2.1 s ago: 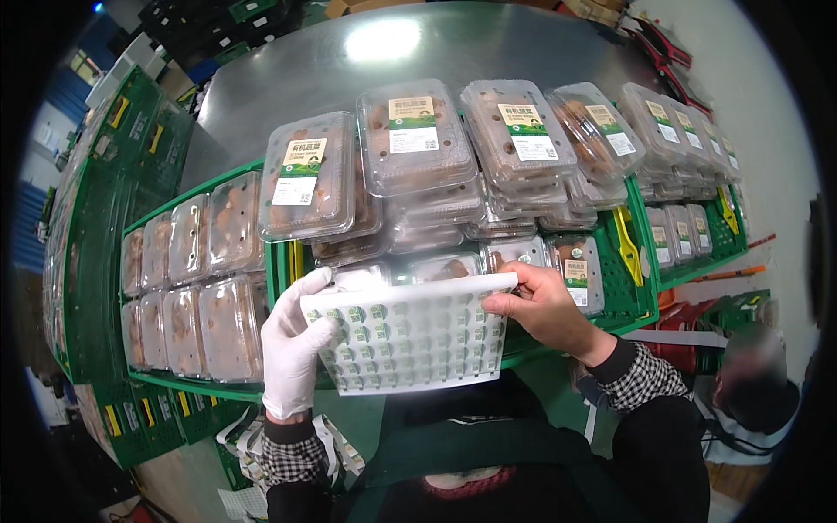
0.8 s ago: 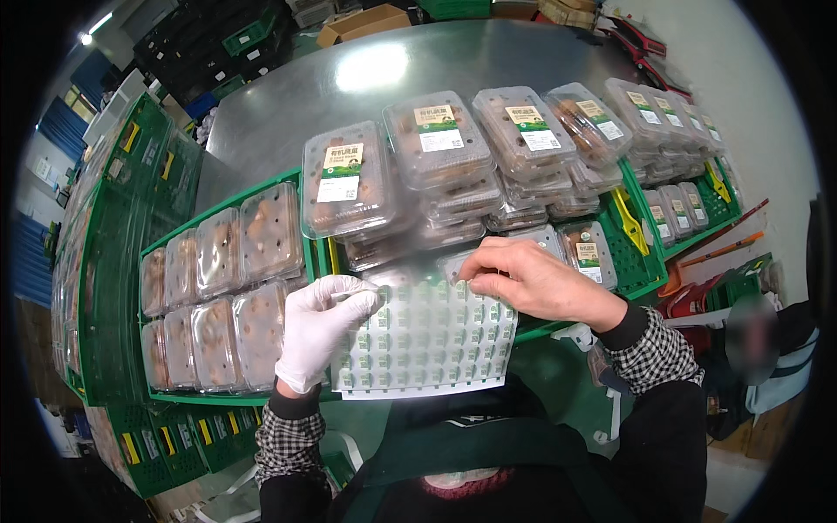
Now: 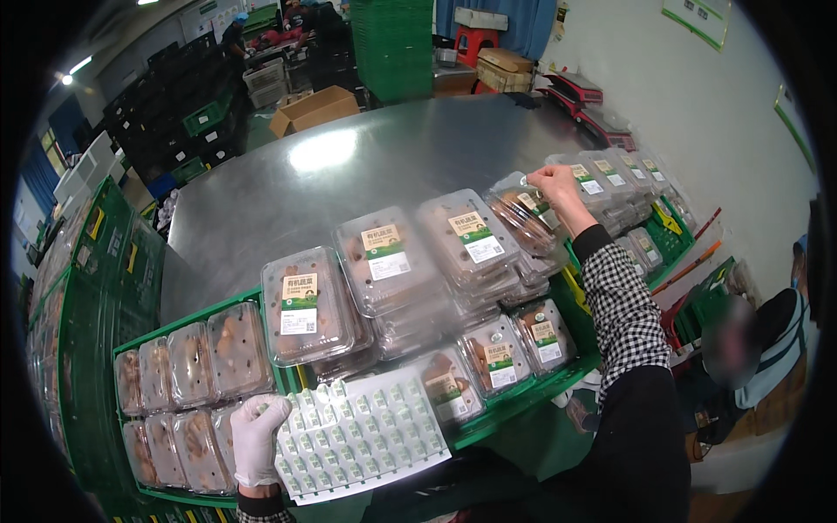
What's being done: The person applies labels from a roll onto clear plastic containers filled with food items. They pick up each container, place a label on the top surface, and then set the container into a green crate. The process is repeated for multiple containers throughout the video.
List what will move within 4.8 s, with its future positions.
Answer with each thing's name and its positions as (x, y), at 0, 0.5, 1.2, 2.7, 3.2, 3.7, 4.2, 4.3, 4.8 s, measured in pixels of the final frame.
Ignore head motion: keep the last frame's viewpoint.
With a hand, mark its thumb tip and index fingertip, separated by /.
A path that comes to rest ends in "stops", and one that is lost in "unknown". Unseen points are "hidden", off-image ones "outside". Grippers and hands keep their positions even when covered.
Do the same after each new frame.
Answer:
white sheet of small green stickers: (360, 434) (358, 434) (347, 451) (350, 458) (350, 441) (325, 468) (279, 468) (276, 469) (307, 489)
left hand: (284, 405)/(285, 405) (280, 405)/(280, 404) (253, 427)/(254, 422) (250, 442)/(256, 438) (258, 436)/(262, 433) (239, 452)/(241, 448) (194, 462)/(197, 460) (192, 465)/(194, 463) (212, 482)/(211, 476)
right hand: (527, 178)/(530, 183) (472, 187)/(475, 182) (407, 203)/(410, 195) (334, 261)/(316, 250) (300, 399)/(293, 388) (428, 360)/(431, 363) (444, 361)/(456, 354) (421, 371)/(432, 362) (369, 391)/(372, 385)

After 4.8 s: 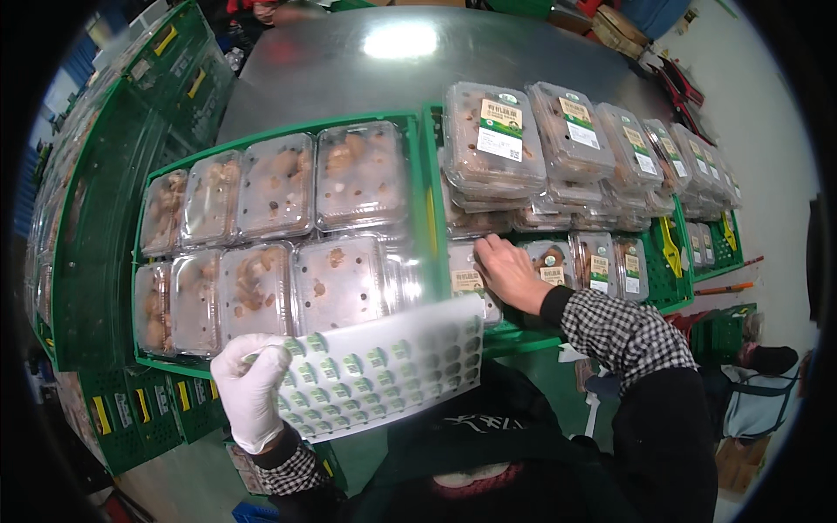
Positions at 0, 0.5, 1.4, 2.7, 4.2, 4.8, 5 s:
white sheet of small green stickers: (379, 369) (454, 433) (596, 399) (596, 399) (688, 294) (687, 285) (686, 285)
labelled clear food container: (494, 136) (494, 136) (499, 237) (482, 277) stops
labelled clear food container: (572, 131) (572, 131) (588, 227) (539, 267) stops
labelled clear food container: (630, 148) (630, 148) (617, 240) (603, 266) stops
labelled clear food container: (667, 154) (667, 154) (679, 235) (643, 254) stops
left hand: (277, 351)/(275, 342) (337, 455)/(327, 442) (575, 215)/(570, 172) (630, 201)/(591, 144) (719, 256)/(716, 257) (723, 246)/(720, 254) (722, 245)/(718, 252)
right hand: (478, 263)/(484, 257) (681, 419)/(674, 412) (639, 212)/(643, 187) (768, 318)/(750, 299) (734, 259)/(731, 251) (727, 248)/(729, 244) (726, 248)/(729, 242)

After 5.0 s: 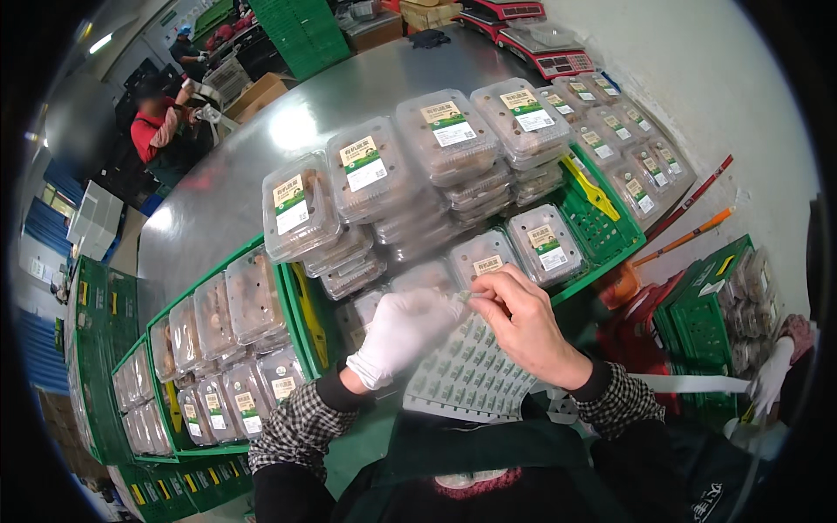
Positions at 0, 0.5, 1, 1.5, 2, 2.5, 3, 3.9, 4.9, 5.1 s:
white sheet of small green stickers: (471, 363) (435, 348) (305, 384) (289, 405) (294, 416) (297, 421) (304, 426) (431, 288) (418, 273) (410, 280)
left hand: (458, 305)/(454, 322) (357, 281)/(367, 291) (200, 345)/(215, 342) (182, 381)/(193, 371) (181, 398)/(190, 392) (185, 407)/(194, 395) (192, 404)/(202, 397) (348, 278)/(345, 272) (345, 235)/(342, 232) (348, 232)/(347, 228)
right hand: (477, 304)/(479, 289) (516, 235)/(517, 233) (534, 226)/(546, 222) (467, 264)/(476, 256) (425, 285)/(423, 279) (401, 295)/(396, 289) (389, 316)/(384, 321) (483, 214)/(491, 225) (482, 211)/(493, 212) (485, 175)/(481, 183)

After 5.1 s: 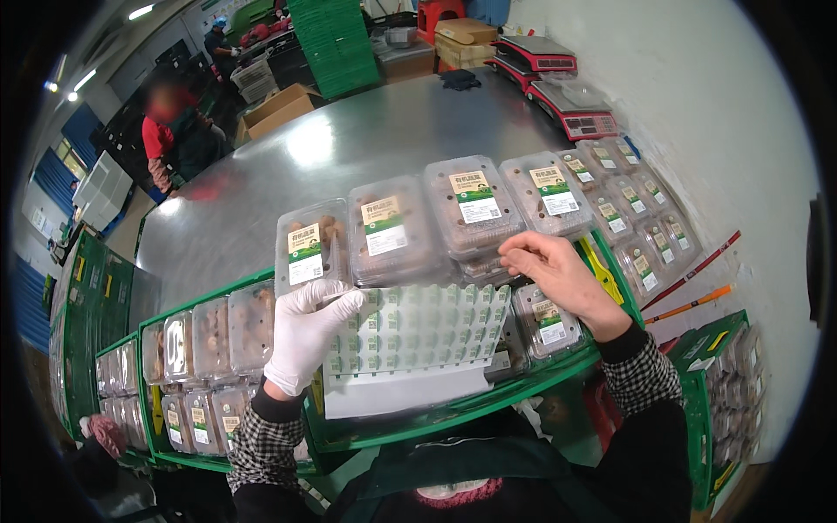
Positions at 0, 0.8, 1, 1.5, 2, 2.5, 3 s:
white sheet of small green stickers: (412, 340) (418, 342) (414, 345) (365, 335) (337, 345) (310, 360) (296, 371)
left hand: (362, 300)/(361, 293) (383, 287)/(381, 291) (380, 281)/(378, 287) (295, 283)/(299, 292) (272, 307)/(275, 310) (251, 326)/(254, 327) (240, 338)/(244, 342)
right hand: (505, 261)/(499, 265) (479, 301)/(479, 288) (472, 301)/(476, 293) (549, 156)/(551, 162) (502, 156)/(513, 151) (446, 154)/(451, 150) (392, 177)/(396, 173)

